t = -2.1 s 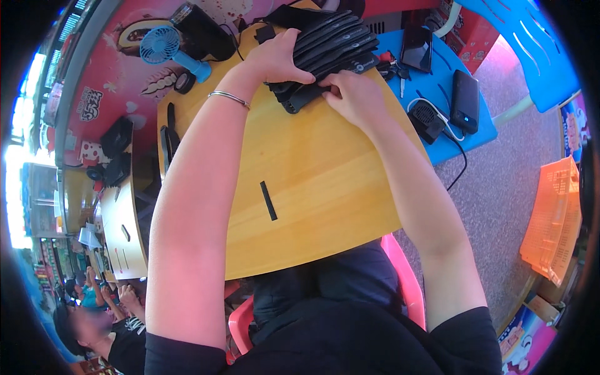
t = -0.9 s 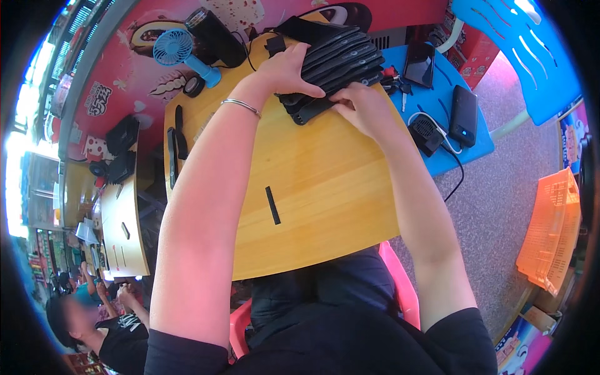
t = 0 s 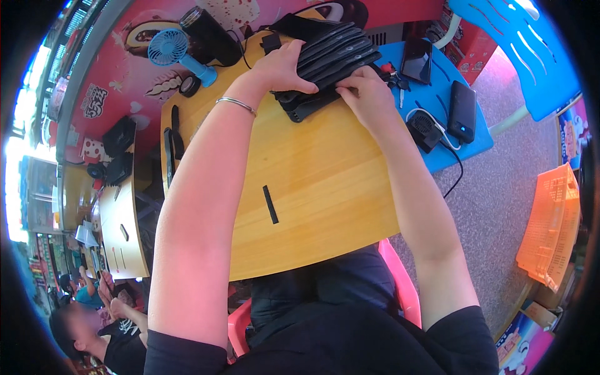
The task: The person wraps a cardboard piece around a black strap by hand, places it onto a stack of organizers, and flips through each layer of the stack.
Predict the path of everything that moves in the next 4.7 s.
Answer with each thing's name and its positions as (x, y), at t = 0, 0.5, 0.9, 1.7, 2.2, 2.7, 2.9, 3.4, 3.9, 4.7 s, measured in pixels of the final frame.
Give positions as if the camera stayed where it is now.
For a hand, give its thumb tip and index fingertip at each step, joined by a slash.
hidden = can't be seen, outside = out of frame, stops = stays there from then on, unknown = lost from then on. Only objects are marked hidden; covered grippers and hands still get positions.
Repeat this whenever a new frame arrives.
left hand: (316, 89)/(305, 41) (314, 84)/(304, 41) (314, 83)/(305, 42) (311, 78)/(306, 43) stops
right hand: (342, 87)/(342, 83) (344, 91)/(336, 89) (343, 97)/(338, 96) (326, 116)/(319, 105) (323, 105)/(320, 90) (328, 90)/(327, 85) (328, 92)/(327, 86) (328, 88)/(327, 86) (328, 85)/(329, 82) (330, 83)/(330, 83)

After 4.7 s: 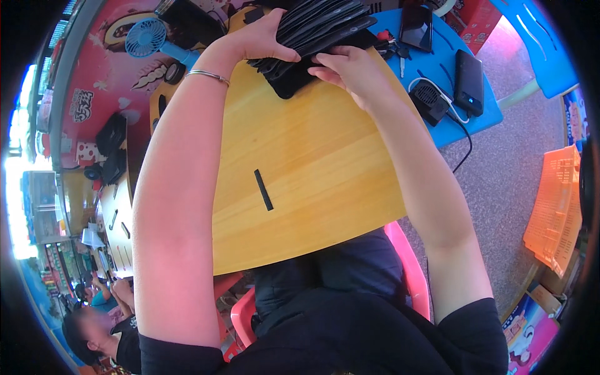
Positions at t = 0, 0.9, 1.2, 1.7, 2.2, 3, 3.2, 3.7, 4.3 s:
right hand: (320, 53)/(321, 54) (320, 52)/(315, 52) (320, 51)/(314, 50) (321, 52)/(313, 51) (331, 41)/(337, 37) (399, 35)/(395, 21) (386, 26)/(382, 18) (367, 29)/(374, 20) (369, 35)/(379, 27)

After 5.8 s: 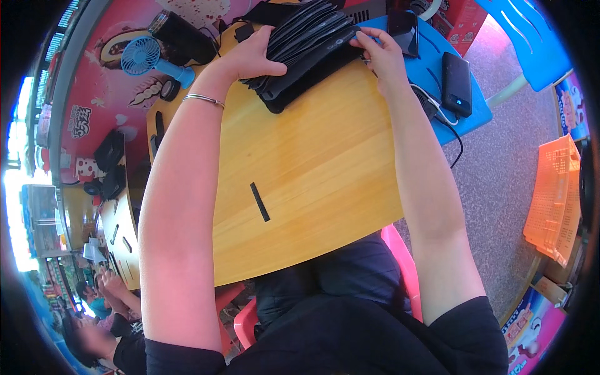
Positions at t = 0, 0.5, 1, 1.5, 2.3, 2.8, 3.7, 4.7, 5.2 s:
left hand: (286, 66)/(280, 29) (284, 67)/(278, 24) (287, 68)/(279, 28) (284, 71)/(275, 33) (276, 78)/(269, 36) (270, 78)/(264, 36) (292, 78)/(273, 32) (298, 61)/(277, 33) (301, 69)/(278, 32)
right hand: (359, 31)/(360, 27) (354, 41)/(362, 31) (355, 44)/(363, 36) (354, 49)/(360, 39) (347, 54)/(355, 47) (348, 47)/(355, 44) (353, 48)/(360, 32) (355, 46)/(358, 38) (338, 36)/(371, 30)

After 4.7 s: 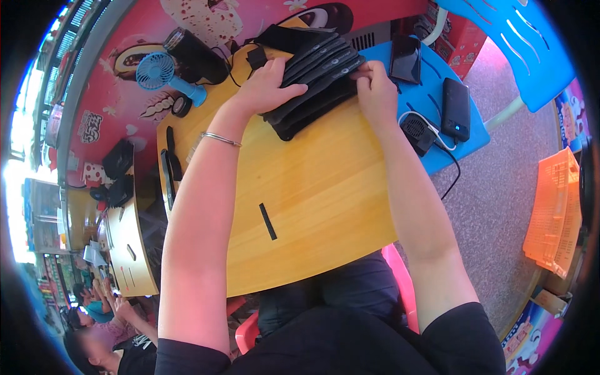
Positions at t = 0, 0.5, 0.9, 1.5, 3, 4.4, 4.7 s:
left hand: (307, 88)/(288, 58) (310, 95)/(290, 58) (311, 95)/(290, 58) (306, 80)/(291, 57) (301, 70)/(290, 62) (304, 71)/(291, 60) (300, 66)/(291, 62)
right hand: (361, 74)/(364, 66) (346, 66)/(377, 59) (344, 77)/(374, 57) (348, 82)/(352, 58) (340, 82)/(357, 48) (344, 84)/(340, 69) (343, 84)/(341, 58)

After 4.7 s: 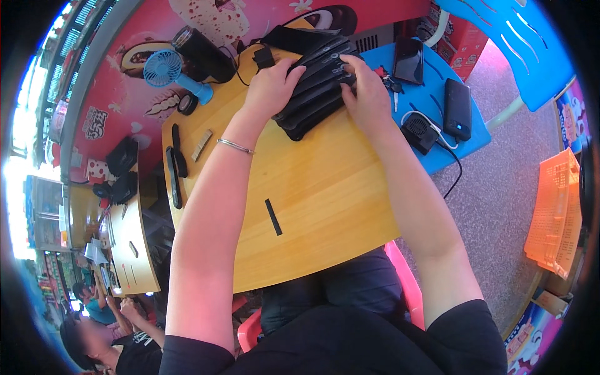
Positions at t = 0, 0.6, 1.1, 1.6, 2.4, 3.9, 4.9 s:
stack of black organizers: (317, 85) (317, 85) (317, 86) (315, 86) (312, 83) (294, 180) (282, 229)
left hand: (306, 66)/(297, 62) (305, 64)/(297, 62) (309, 66)/(298, 61) (302, 60)/(297, 61) (284, 58)/(277, 51) (266, 216)/(215, 140) (279, 265)/(212, 210)
right hand: (347, 83)/(346, 59) (348, 86)/(341, 60) (348, 85)/(337, 68) unknown

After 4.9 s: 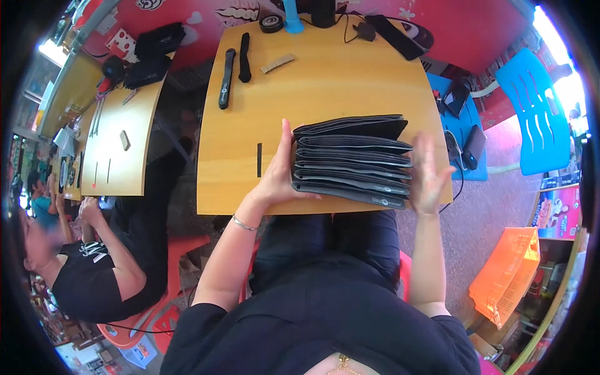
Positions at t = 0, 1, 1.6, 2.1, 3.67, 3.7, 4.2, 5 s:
stack of black organizers: (351, 160) (342, 162) stops
left hand: (323, 195)/(284, 118) (319, 184)/(295, 127) (315, 182)/(295, 130) (314, 182)/(292, 132) unknown
right hand: (455, 166)/(432, 131) (430, 135)/(403, 113) (395, 192)/(416, 126) (390, 208)/(408, 186) (377, 210)/(401, 184) (378, 210)/(401, 185) (398, 197)/(399, 188) (397, 199)/(395, 192)

